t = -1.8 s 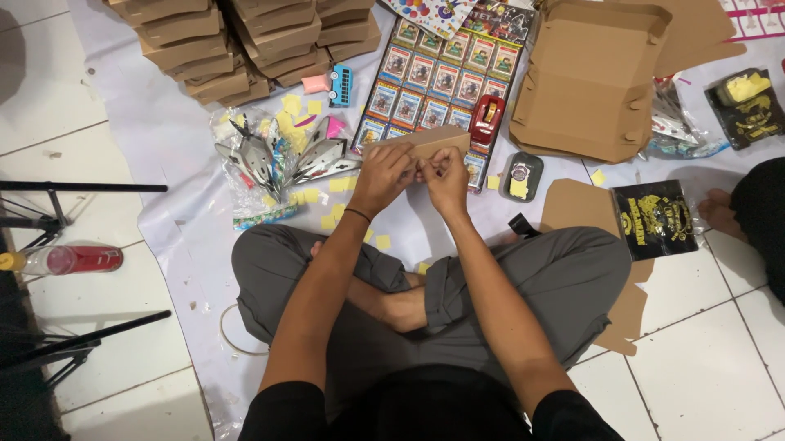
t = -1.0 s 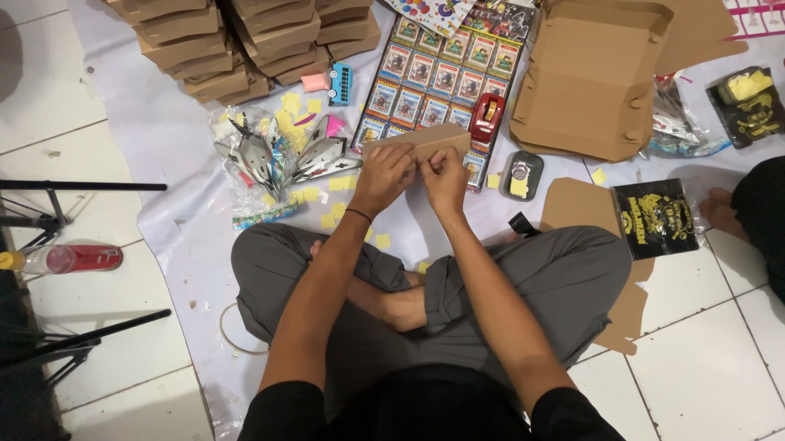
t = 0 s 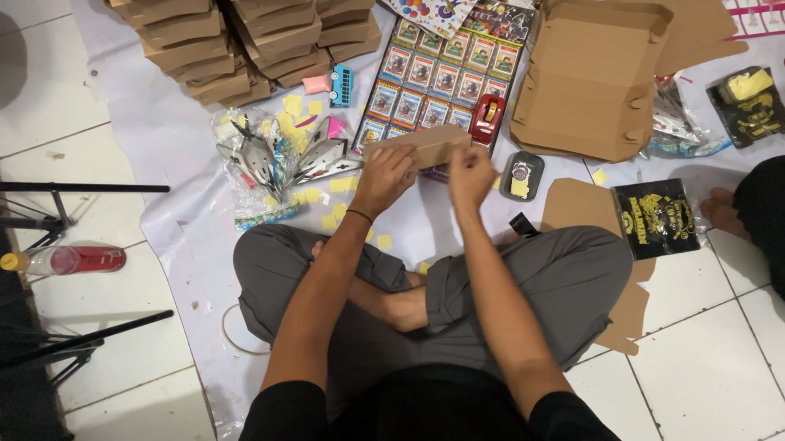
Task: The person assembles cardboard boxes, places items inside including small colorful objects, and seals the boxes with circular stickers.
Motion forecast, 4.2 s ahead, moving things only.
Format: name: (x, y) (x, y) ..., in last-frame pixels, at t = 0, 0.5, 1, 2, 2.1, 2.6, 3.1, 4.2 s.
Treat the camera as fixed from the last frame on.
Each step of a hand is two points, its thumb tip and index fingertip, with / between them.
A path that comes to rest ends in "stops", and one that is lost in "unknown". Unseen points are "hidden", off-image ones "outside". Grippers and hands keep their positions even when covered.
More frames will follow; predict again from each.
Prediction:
round logo sticker: (521, 172) (521, 172) (521, 172) hidden hidden hidden (434, 163) (429, 171)
left hand: (414, 167)/(413, 163) (417, 179)/(416, 169) (421, 187)/(423, 171) (423, 183)/(425, 170) (422, 182)/(423, 170) (411, 166)/(416, 153) (419, 167)/(420, 162) (421, 172)/(420, 165)
right hand: (457, 150)/(461, 156) (461, 157)/(468, 162) (452, 164)/(470, 168) (520, 171)/(533, 166) (524, 171)/(533, 167) (516, 151)/(523, 148) (439, 167)/(444, 153) (426, 168)/(425, 161)

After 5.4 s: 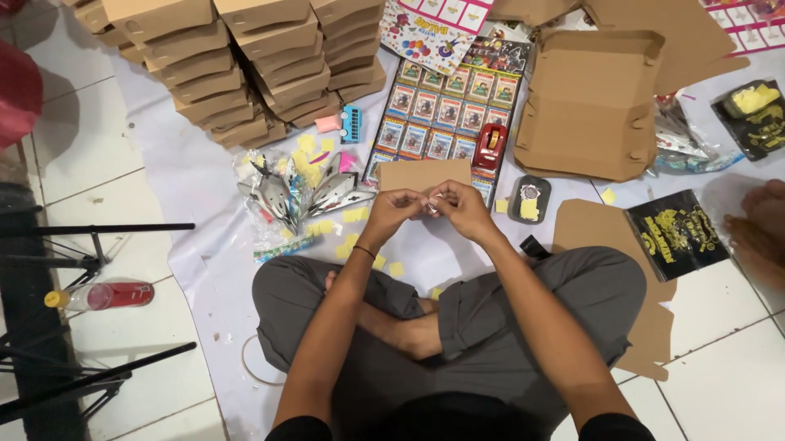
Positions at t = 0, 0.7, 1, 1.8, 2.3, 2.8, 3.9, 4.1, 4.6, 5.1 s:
yellow sticker backing paper: hidden hidden hidden hidden hidden hidden (437, 237) (451, 262) stops
left hand: (427, 203)/(427, 200) (426, 207)/(426, 202) (427, 206)/(427, 201) (424, 207)/(425, 203) (423, 206)/(424, 203) (420, 199)/(421, 197) (423, 233)/(424, 226) (420, 221)/(424, 221) (424, 202)/(423, 199) (410, 189)/(412, 190)

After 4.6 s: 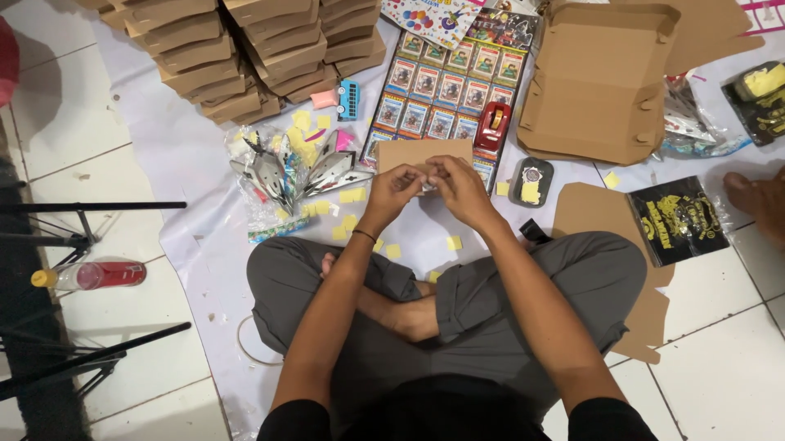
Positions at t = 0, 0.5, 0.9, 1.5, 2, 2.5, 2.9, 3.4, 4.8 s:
round logo sticker: (428, 184) (422, 174) (424, 172) (433, 166) (427, 171) stops
left hand: (427, 181)/(426, 177) (413, 167)/(415, 168) (413, 168)/(416, 167) (408, 182)/(408, 168) (411, 187)/(411, 172) (410, 186)/(411, 172) (409, 187)/(410, 172) (410, 186)/(412, 173) (410, 190)/(418, 177)
right hand: (430, 181)/(428, 168) (434, 178)/(433, 181) (435, 182)/(432, 179) (442, 174)/(441, 175) (433, 178)/(434, 180) stops

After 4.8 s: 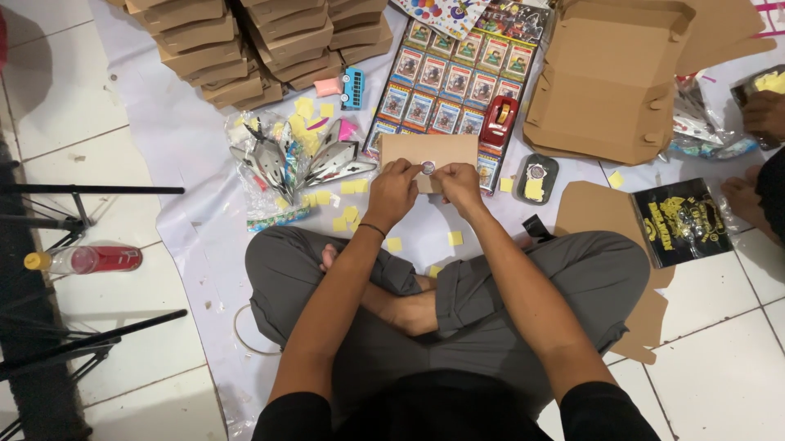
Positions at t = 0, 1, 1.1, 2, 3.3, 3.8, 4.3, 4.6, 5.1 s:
brown cardboard box: (429, 160) (429, 160) (429, 160) (429, 160) (428, 163) (425, 129) (410, 121) stops
round logo sticker: (428, 168) (428, 168) (428, 168) (429, 168) (427, 168) (425, 134) (410, 124) stops
left hand: (414, 184)/(422, 171) (415, 184)/(423, 168) (415, 185)/(423, 167) (416, 187)/(422, 166) (396, 172)/(377, 156) (409, 159)/(378, 135) (388, 146)/(382, 130) stops
right hand: (435, 175)/(435, 177) (436, 174)/(436, 177) (437, 174)/(436, 178) (434, 172)/(440, 177) (464, 159)/(476, 140) (466, 138)/(490, 112) (449, 145)/(470, 125) stops

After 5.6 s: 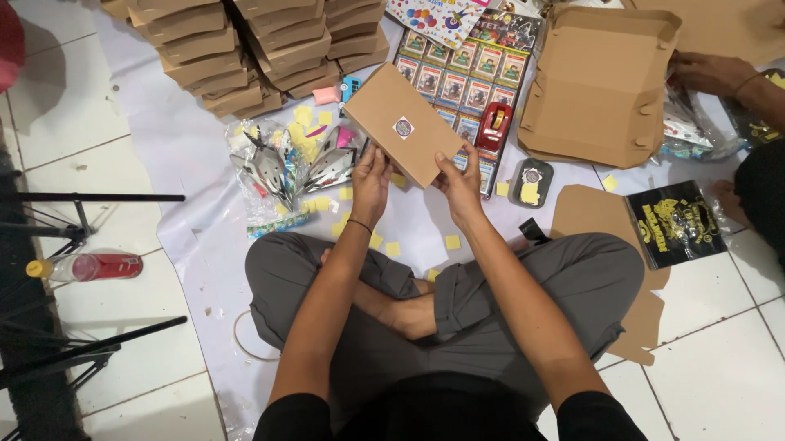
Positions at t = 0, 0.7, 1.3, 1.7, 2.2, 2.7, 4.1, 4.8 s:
brown cardboard box: (404, 125) outside outside outside outside outside hidden hidden
round logo sticker: (402, 127) outside outside outside outside hidden hidden hidden
left hand: (380, 150)/(377, 135) (397, 165)/(396, 150) (418, 173)/(424, 158) (415, 176)/(425, 159) (416, 176)/(426, 159) (414, 179)/(425, 162) (408, 202)/(410, 192) (408, 200)/(410, 191)
right hand: (440, 153)/(460, 138) (475, 47)/(494, 37) outside outside outside outside (433, 217)/(435, 206) (432, 214)/(434, 204)

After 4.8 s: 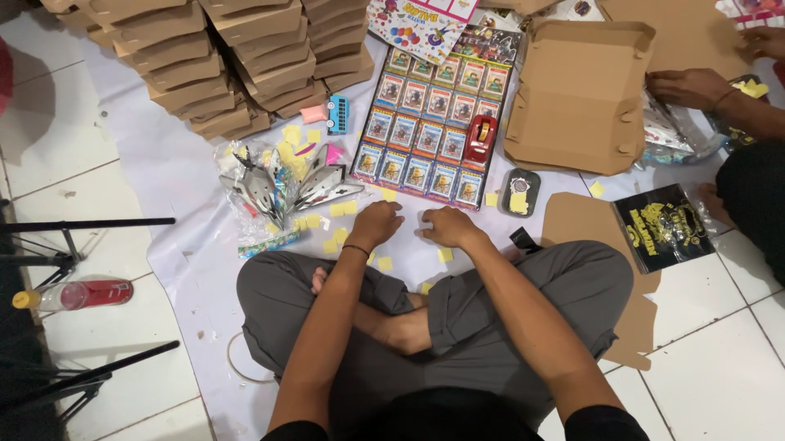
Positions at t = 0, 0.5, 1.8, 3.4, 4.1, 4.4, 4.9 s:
flat cardboard box blank: (589, 228) (589, 228) (595, 231) (620, 166) (436, 156) (429, 172) (419, 145)
left hand: (399, 219)/(400, 210) (399, 219)/(400, 210) (405, 224)/(405, 216) (408, 180)/(412, 179) (362, 168)/(358, 163) (346, 160)/(347, 158) (329, 159)/(362, 161)
right hand: (423, 233)/(424, 223) (423, 234)/(425, 223) (625, 327)/(634, 326) outside/(763, 207) (525, 149)/(527, 140) (508, 170)/(506, 163) (504, 156)/(506, 142)

